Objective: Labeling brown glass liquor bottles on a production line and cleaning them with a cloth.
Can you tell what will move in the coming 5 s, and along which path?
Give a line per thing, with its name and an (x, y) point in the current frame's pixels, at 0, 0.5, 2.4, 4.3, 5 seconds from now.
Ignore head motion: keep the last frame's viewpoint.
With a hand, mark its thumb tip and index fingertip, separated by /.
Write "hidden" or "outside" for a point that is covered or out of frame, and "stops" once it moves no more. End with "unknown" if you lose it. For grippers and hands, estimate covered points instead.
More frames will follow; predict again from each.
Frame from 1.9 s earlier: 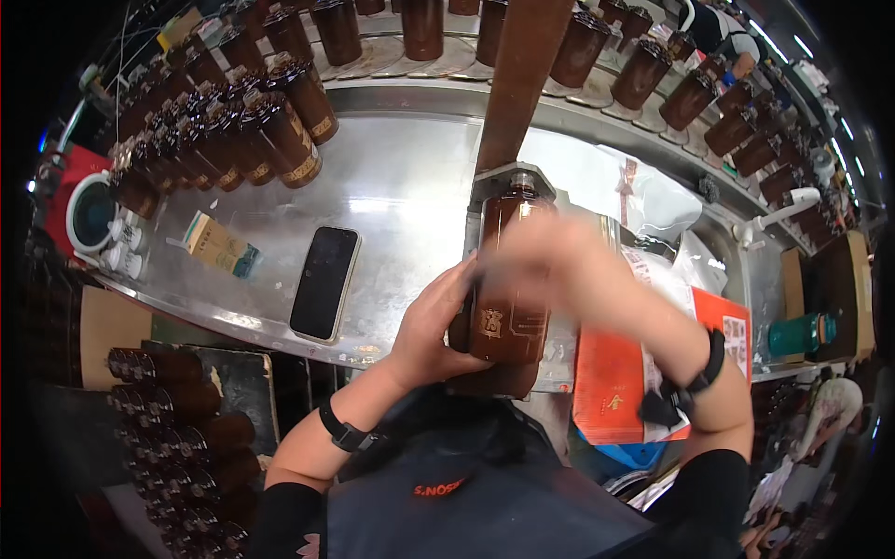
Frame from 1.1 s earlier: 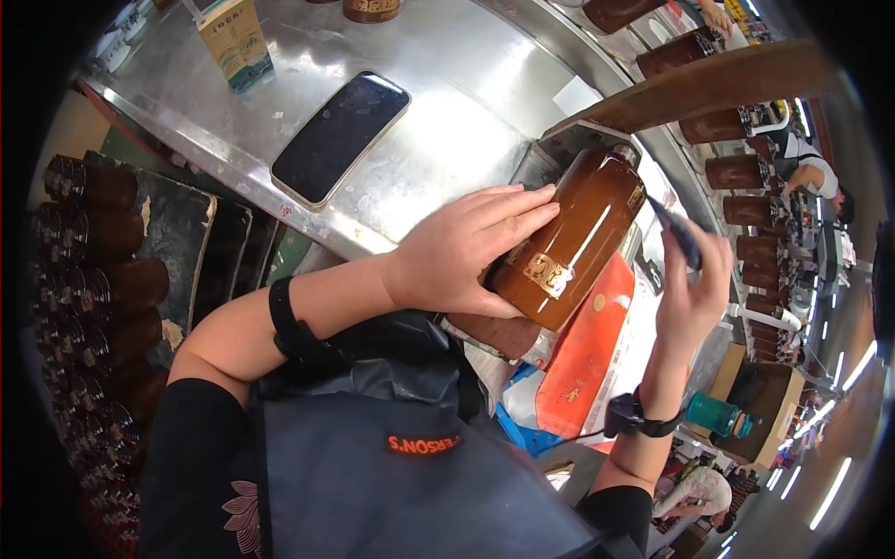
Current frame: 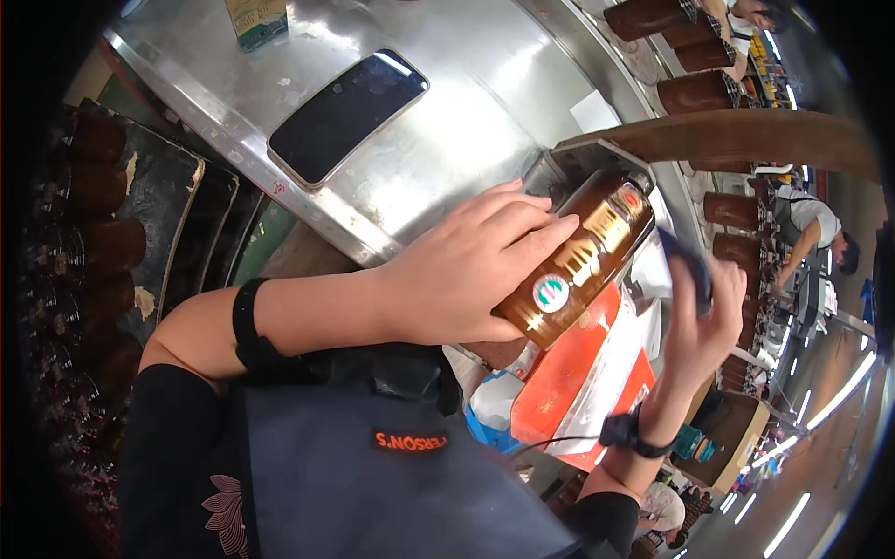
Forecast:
brown glass bottle with gold labels and round sticker: (576, 259) (579, 257) (116, 515) hidden hidden
small blue squeegee card: (688, 268) (706, 236) (686, 344) (708, 289) (650, 198)
glossy white backing sheet: (649, 254) (649, 254) hidden (611, 184) (604, 149)
left hand: (512, 316)/(570, 221) (523, 330)/(557, 212) (118, 503)/(130, 521) unknown
right hand: (611, 315)/(623, 288) (665, 260)/(680, 243) (693, 367)/(707, 318) (714, 262)/(709, 263) (646, 163)/(640, 173)

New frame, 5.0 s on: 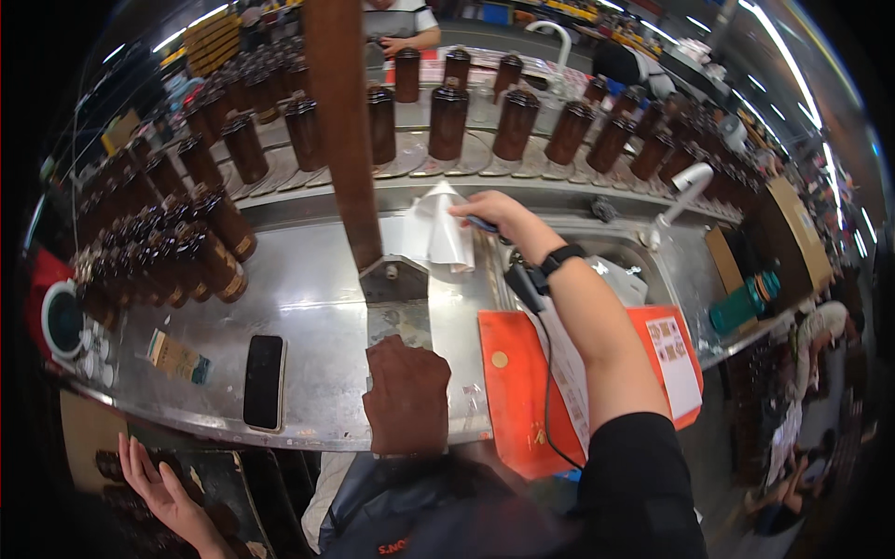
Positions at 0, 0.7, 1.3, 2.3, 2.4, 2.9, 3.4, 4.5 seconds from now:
small blue squeegee card: (482, 224) (838, 385) (688, 452) hidden hidden outside hidden (696, 302)
glossy white backing sheet: (442, 226) (783, 336) (690, 415) (599, 444) stops
stack of printed decal sheets: hidden (700, 518) (700, 518) (673, 531) (673, 532) (741, 513) (578, 493) (648, 229)
left hand: (155, 465)/(127, 440) (177, 400)/(164, 364) (265, 394)/(260, 346) (399, 413)/(412, 372) (396, 415)/(403, 375) (471, 457)/(484, 409) (556, 434)/(572, 367) (397, 325)/(382, 239)
right hand: (448, 213)/(461, 218) (855, 343)/(852, 323) (702, 440)/(699, 442) (635, 553)/(635, 551) (639, 555)/(638, 551) (730, 544)/(731, 538) (622, 454)/(621, 447) (684, 248)/(669, 236)

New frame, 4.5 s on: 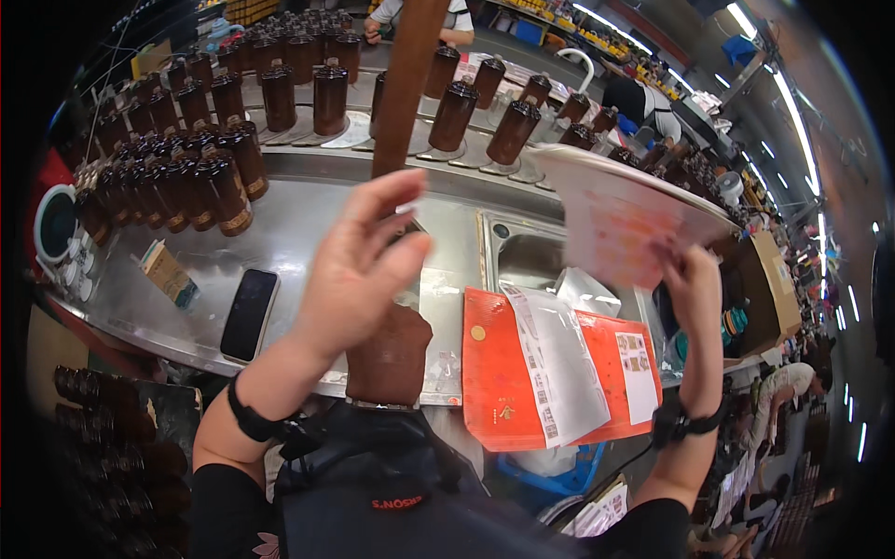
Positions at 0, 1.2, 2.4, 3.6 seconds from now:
small blue squeegee card: (664, 306) hidden hidden (490, 336)
stack of printed decal sheets: (629, 217) (552, 263) stops
brown glass bottle: hidden hidden (554, 160) (387, 321)
left hand: (419, 248)/(418, 181) (263, 299)/(271, 281) (208, 290)/(214, 276) (394, 291)/(394, 278)
right hand: (659, 258)/(647, 245) (579, 257)/(579, 256) (545, 105)/(551, 109) (431, 295)/(427, 292)

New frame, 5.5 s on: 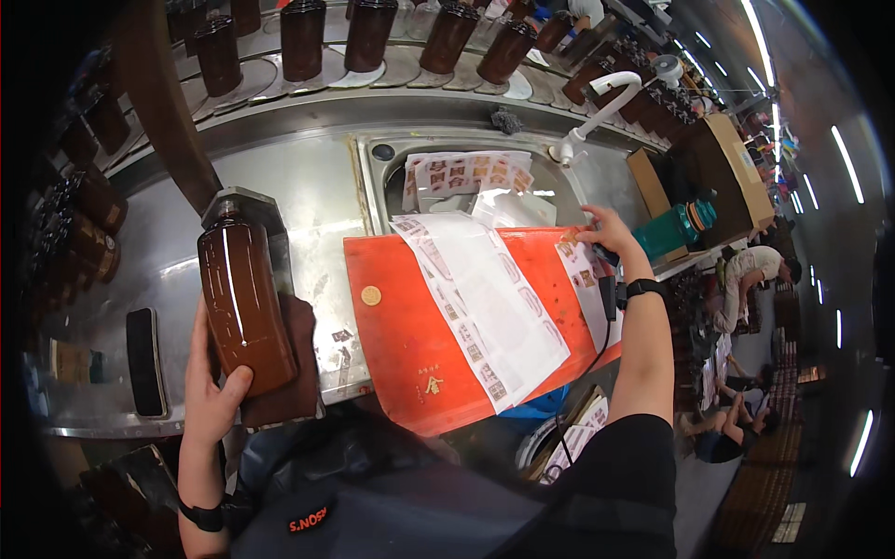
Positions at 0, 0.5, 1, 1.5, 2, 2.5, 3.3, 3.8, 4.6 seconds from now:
small blue squeegee card: (607, 256) (581, 219) (327, 340) (298, 305) (342, 349) (335, 352) (329, 357) (323, 364) (321, 366)
gold character decal with red emblem: (575, 260) (522, 197) (286, 357) (270, 290) (269, 282) (280, 277) (272, 281) (267, 284) (265, 285)
left hand: (245, 367)/(209, 295) (299, 394)/(214, 291) (286, 391)/(204, 290) (256, 310)/(214, 257) (253, 317)/(214, 257) (256, 322)/(218, 262) (237, 294)/(219, 252) (234, 246)/(233, 229) (232, 237)/(240, 224)
right hand: (576, 239)/(581, 211) (549, 193)/(549, 191) (272, 302)/(269, 294) (247, 260)/(251, 243) (278, 299)/(291, 244) (274, 315)/(291, 250) (267, 312)/(291, 250) (261, 320)/(282, 251) (258, 324)/(281, 254)

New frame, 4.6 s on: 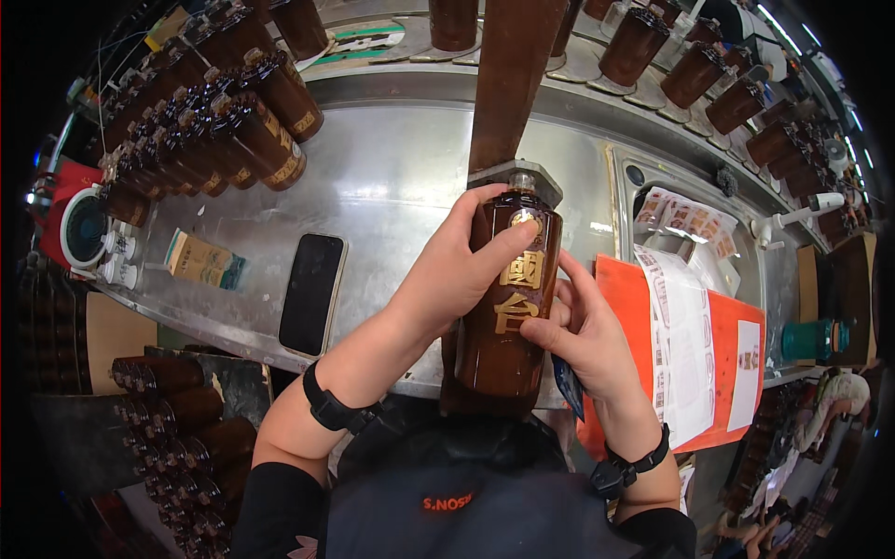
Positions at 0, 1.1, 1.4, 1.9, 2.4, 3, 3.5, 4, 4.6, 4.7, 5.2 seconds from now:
small blue squeegee card: (568, 383) (565, 385) (573, 382) (587, 318) (586, 320) (586, 318) (587, 314) (587, 317) (576, 349) stops
left hand: (530, 222)/(512, 199) (529, 213)/(516, 200) (505, 201)/(511, 194) (527, 238)/(508, 198) (524, 238)/(511, 200) unknown
right hand: (523, 322)/(546, 249) (520, 326)/(546, 251) (530, 323)/(551, 249) (539, 245)/(555, 192) (540, 246)/(558, 194) (541, 241)/(559, 189) (539, 244)/(558, 189) (547, 244)/(562, 190) (542, 271)/(545, 232) stops

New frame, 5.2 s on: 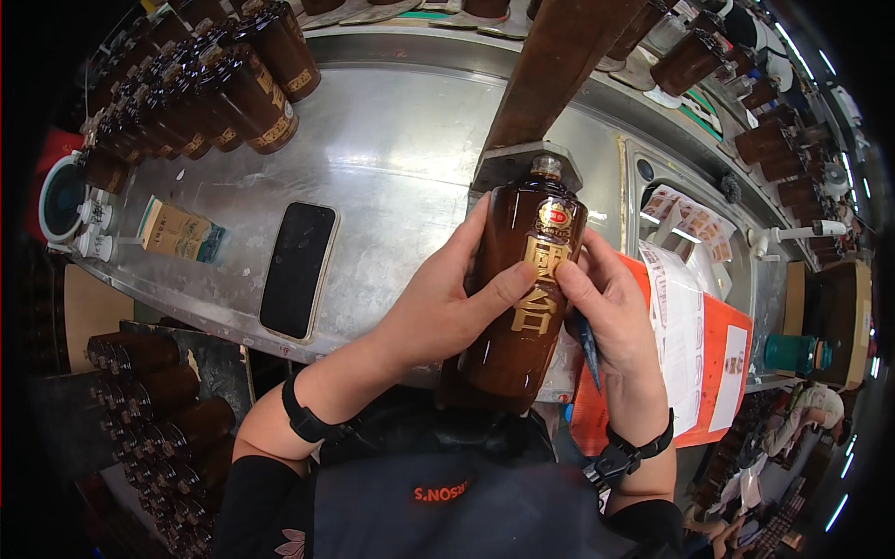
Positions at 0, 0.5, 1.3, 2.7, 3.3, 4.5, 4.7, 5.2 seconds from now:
small blue squeegee card: (587, 347) (588, 340) (578, 380) (587, 375) (585, 374) (599, 319) (596, 319) (597, 329)
left hand: (536, 272)/(512, 196) (538, 241)/(533, 202) (533, 308)/(519, 225) (542, 306)/(522, 230) (530, 297)/(521, 228) (538, 207)/(517, 180) (537, 209)/(521, 183) (510, 219)/(497, 186)
right hand: (560, 262)/(558, 218) (563, 249)/(557, 216) (540, 314)/(550, 250) (552, 304)/(552, 255) (554, 308)/(554, 254) (570, 233)/(571, 202) (561, 233)/(563, 203) (566, 249)/(564, 214)

